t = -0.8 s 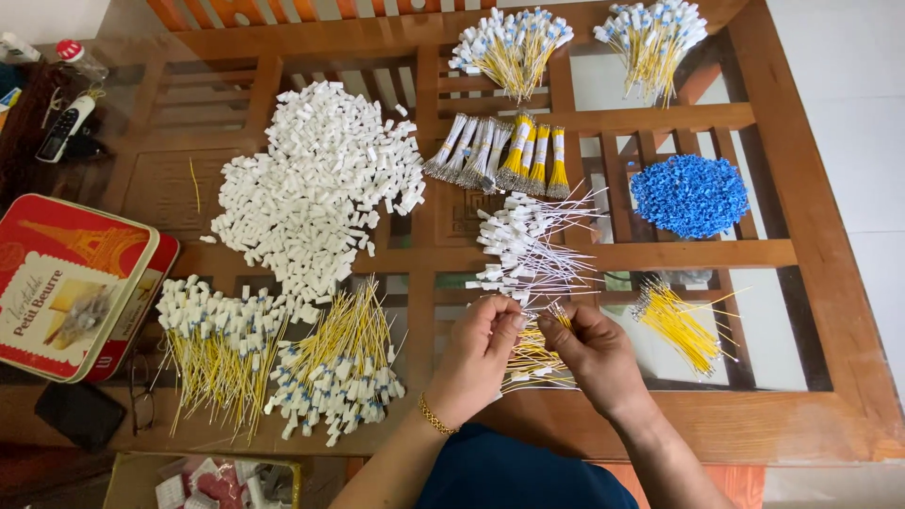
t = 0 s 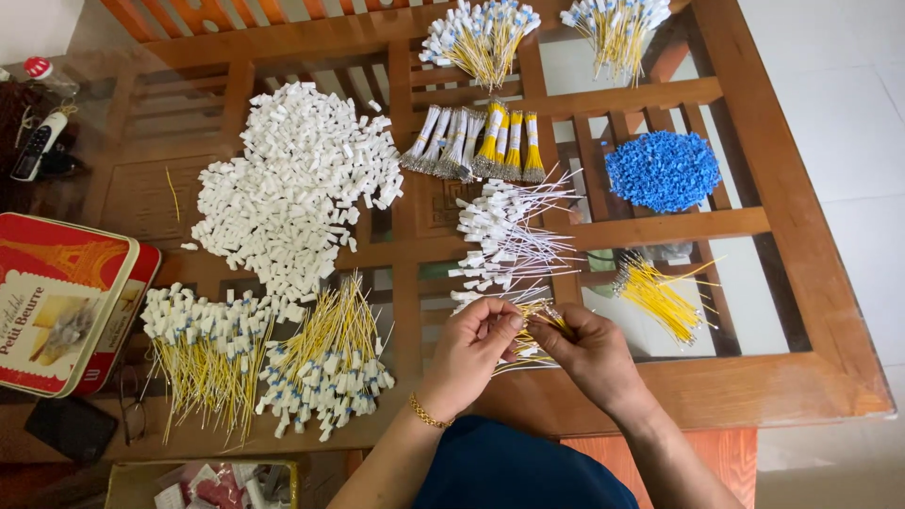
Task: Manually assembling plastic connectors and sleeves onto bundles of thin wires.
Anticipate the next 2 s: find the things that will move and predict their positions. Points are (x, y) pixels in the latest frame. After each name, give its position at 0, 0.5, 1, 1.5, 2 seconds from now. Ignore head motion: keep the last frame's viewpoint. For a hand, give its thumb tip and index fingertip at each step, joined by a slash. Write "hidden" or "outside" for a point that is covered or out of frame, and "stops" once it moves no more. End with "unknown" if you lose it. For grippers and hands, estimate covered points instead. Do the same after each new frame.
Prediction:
small white plastic connector: hidden (494, 308) (460, 319) (475, 314) (475, 316)
small bunch of yellow wires: (554, 321) (542, 318) (492, 333) (507, 342) (505, 329)
left hand: (519, 319)/(521, 315) (480, 303)/(496, 300) (448, 306)/(466, 305) (463, 299)/(479, 303) (463, 300)/(474, 302)
right hand: (530, 329)/(534, 331) (527, 329)/(535, 331) (478, 343)/(484, 336) (495, 352)/(502, 351) (485, 337)/(497, 332)

